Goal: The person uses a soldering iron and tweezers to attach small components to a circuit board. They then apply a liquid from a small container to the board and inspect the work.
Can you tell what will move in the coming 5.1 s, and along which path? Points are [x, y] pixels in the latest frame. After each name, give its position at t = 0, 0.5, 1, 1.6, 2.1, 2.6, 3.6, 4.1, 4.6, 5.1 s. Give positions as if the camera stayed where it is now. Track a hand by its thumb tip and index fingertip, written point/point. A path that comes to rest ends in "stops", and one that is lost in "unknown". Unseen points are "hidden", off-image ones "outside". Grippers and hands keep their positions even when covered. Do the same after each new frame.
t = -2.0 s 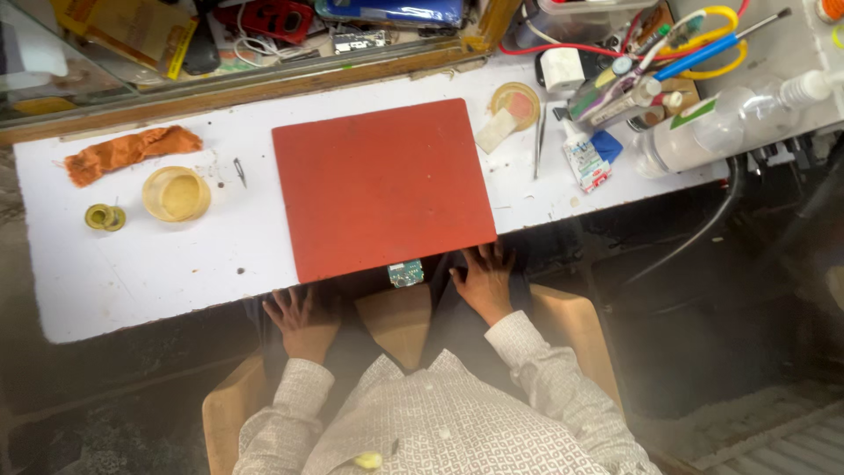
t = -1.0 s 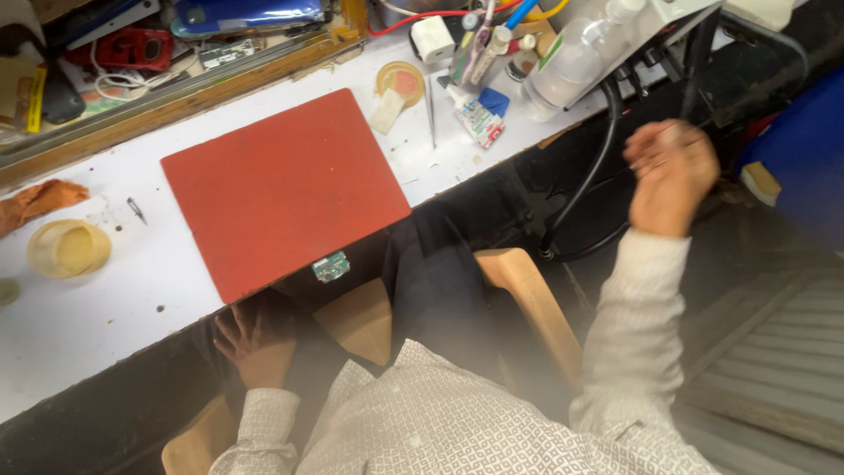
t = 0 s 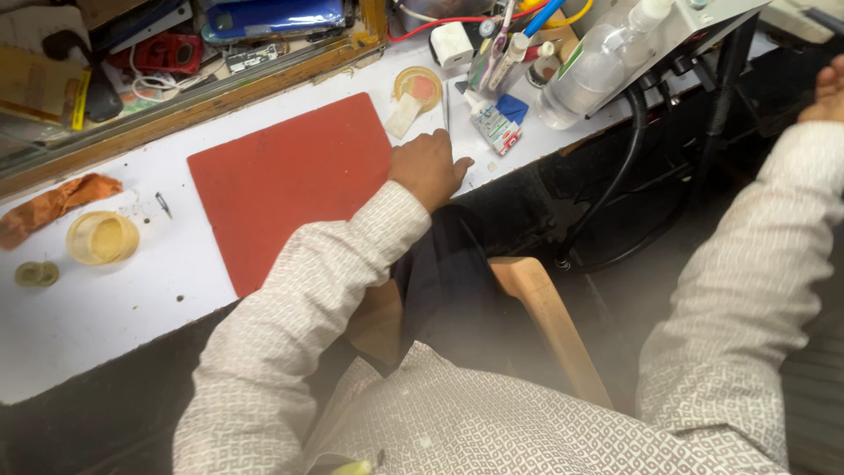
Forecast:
soldering iron with dark handle: hidden [762, 221] [528, 209] [413, 311] [438, 285] [462, 274] [454, 278] stops
curved metal tweezers: [446, 108] [448, 117] [312, 318] [334, 357] [327, 335] [329, 315] [323, 319] [301, 320] [289, 303] [298, 296]
left hand: [471, 162]/[440, 153] [456, 144]/[449, 141] [276, 349]/[285, 340] [326, 362]/[310, 379] [359, 335]/[355, 322] [357, 310]/[348, 297] [345, 310]/[338, 299] [318, 316]/[317, 307] [301, 306]/[312, 293] [313, 298]/[324, 285]
right hand: outside [815, 264]/[794, 253] [556, 290]/[541, 261] [396, 343]/[406, 335] [412, 319]/[427, 308] [432, 301]/[447, 292] [426, 307]/[439, 295] stops

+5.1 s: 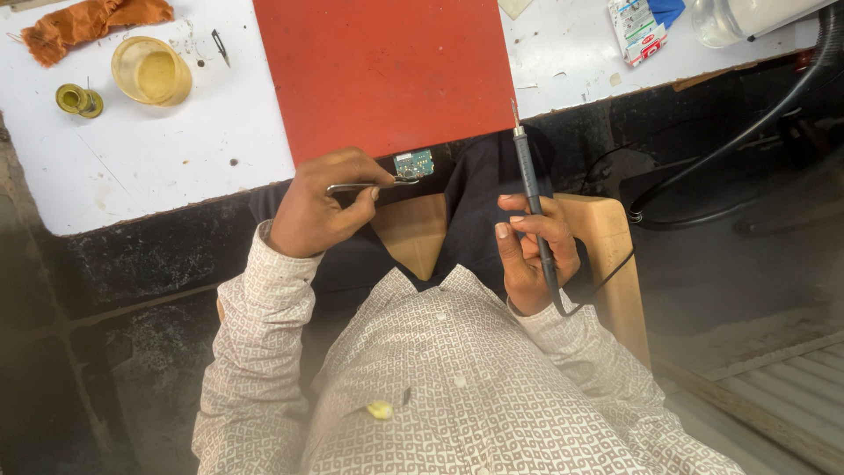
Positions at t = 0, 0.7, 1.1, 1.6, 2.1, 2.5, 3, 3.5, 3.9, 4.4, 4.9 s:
soldering iron with dark handle: [535, 206] [543, 208] [540, 207] [537, 212] [531, 215] [498, 248] [492, 252] [492, 253] [492, 252] stops
curved metal tweezers: [371, 186] [369, 130] [373, 108] [396, 118] [403, 118] [410, 118] [407, 116] [406, 117] [410, 117] stops
left hand: [374, 193]/[387, 182] [365, 138]/[378, 132] [366, 110]/[375, 101] [395, 121]/[403, 116] [403, 122]/[409, 117] [411, 119]/[418, 112] [406, 115]/[411, 103] [404, 119]/[411, 108] [408, 117]/[414, 106] [412, 114]/[415, 104] [414, 114]/[418, 105]
right hand: [497, 229]/[514, 221] [502, 231]/[524, 223] [501, 231]/[520, 224] [498, 234]/[516, 227] [502, 238]/[515, 227] [492, 252]/[499, 236] [490, 256]/[497, 245] [489, 257]/[496, 244] [488, 255]/[496, 244] [480, 253]/[484, 240] [481, 253]/[485, 240]

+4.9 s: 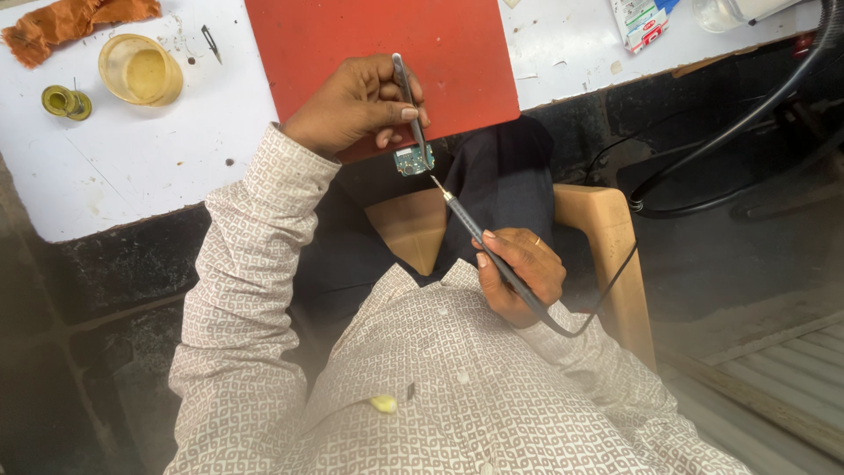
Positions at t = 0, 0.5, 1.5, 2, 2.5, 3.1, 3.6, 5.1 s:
soldering iron with dark handle: [488, 247] [475, 252] [474, 252] [475, 252] [474, 251] [473, 250] [515, 250] [554, 210]
curved metal tweezers: [411, 110] [413, 108] [415, 110] [414, 109] [415, 109] [414, 108] [412, 103] [373, 208]
left hand: [412, 108]/[416, 98] [414, 107]/[418, 98] [416, 108]/[420, 98] [416, 108]/[419, 98] [416, 108]/[419, 98] [416, 106]/[418, 97] [413, 103]/[413, 92] [382, 209]/[369, 202]
right hand: [483, 247]/[488, 235] [464, 247]/[472, 232] [463, 243]/[470, 230] [463, 242]/[470, 229] [462, 240]/[469, 225] [463, 242]/[470, 227] [501, 240]/[512, 224] [543, 206]/[552, 191]

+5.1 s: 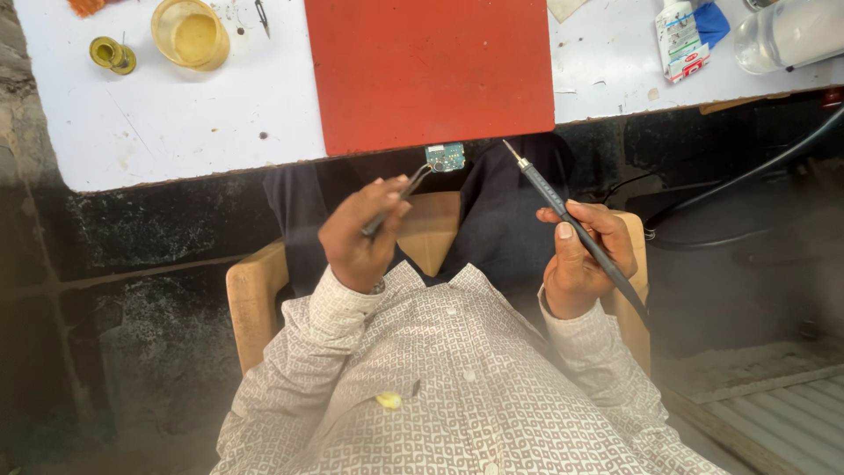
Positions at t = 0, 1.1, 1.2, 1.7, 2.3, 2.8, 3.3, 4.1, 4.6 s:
soldering iron with dark handle: [575, 226] [576, 232] [574, 231] [559, 234] [559, 232] [556, 234] [556, 236] [548, 231] [547, 235]
curved metal tweezers: [397, 201] [419, 200] [419, 200] [413, 191] [416, 169] [416, 167] [403, 158] [398, 185] [400, 182]
left hand: [405, 203]/[394, 194] [419, 216]/[419, 210] [416, 211]/[416, 207] [417, 190]/[418, 176] [430, 172]/[430, 163] [430, 175]/[427, 154] [434, 173]/[430, 151] [425, 182]/[419, 184] [429, 175]/[421, 172]
right hand: [564, 220]/[576, 207] [561, 223]/[571, 209] [559, 223]/[570, 209] [542, 230]/[554, 212] [544, 231]/[555, 215] [543, 232]/[552, 217] [543, 234]/[552, 218] [528, 222]/[540, 208] [533, 227]/[541, 212]

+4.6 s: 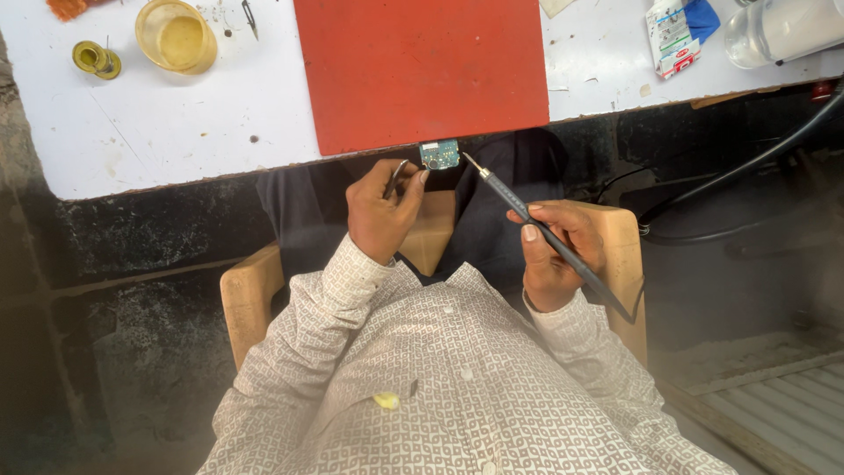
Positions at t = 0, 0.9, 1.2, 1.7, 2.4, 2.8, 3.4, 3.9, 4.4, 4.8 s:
soldering iron with dark handle: [542, 232] [541, 178] [536, 181] [598, 77] [549, 34] stops
curved metal tweezers: [394, 182] [412, 179] [412, 179] [416, 183] [256, 125] [247, 120] [238, 122] [231, 113] [223, 117] [223, 117]
left hand: [423, 174]/[415, 171] [426, 179]/[426, 166] [423, 176]/[422, 175] [427, 182]/[429, 169] [266, 122]/[263, 113] [268, 117]/[253, 92] [254, 117]/[241, 100] [240, 113]/[228, 95] [226, 129]/[203, 101] [398, 175]/[402, 164]
right hand: [528, 225]/[536, 210] [521, 181]/[520, 159] [517, 181]/[516, 161] [639, 109]/[604, 72] [584, 71]/[541, 89] [485, 119]/[472, 117] [281, 34]/[238, 21] [330, 142]/[294, 124] [310, 184]/[298, 177] [462, 199]/[471, 186]

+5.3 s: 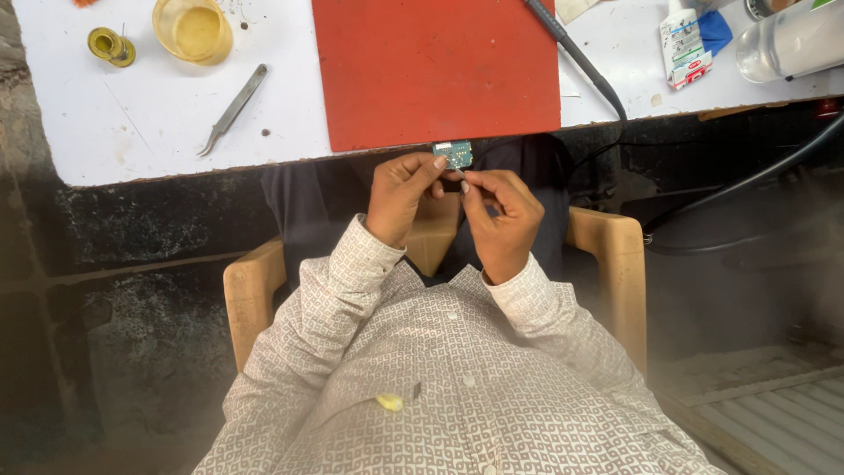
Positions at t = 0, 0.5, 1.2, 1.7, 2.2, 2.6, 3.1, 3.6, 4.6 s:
small scalpel blade: [462, 177] [457, 175] [454, 173] [452, 172] [451, 172] [450, 172] [447, 173] [439, 181] hidden
left hand: [440, 161]/[450, 168] [441, 160]/[450, 171] [442, 161]/[446, 178] [437, 162]/[446, 174] [437, 163]/[446, 171] [435, 163]/[447, 170] [431, 161]/[443, 172] [433, 167]/[437, 172] [421, 158]/[427, 166]
right hand: [465, 184]/[467, 174] [458, 181]/[461, 175] [451, 179]/[455, 182] [458, 181]/[456, 180] [452, 183]/[453, 182] [456, 183]/[454, 180] [457, 181]/[453, 178] [441, 189]/[442, 182] [622, 41]/[627, 35]

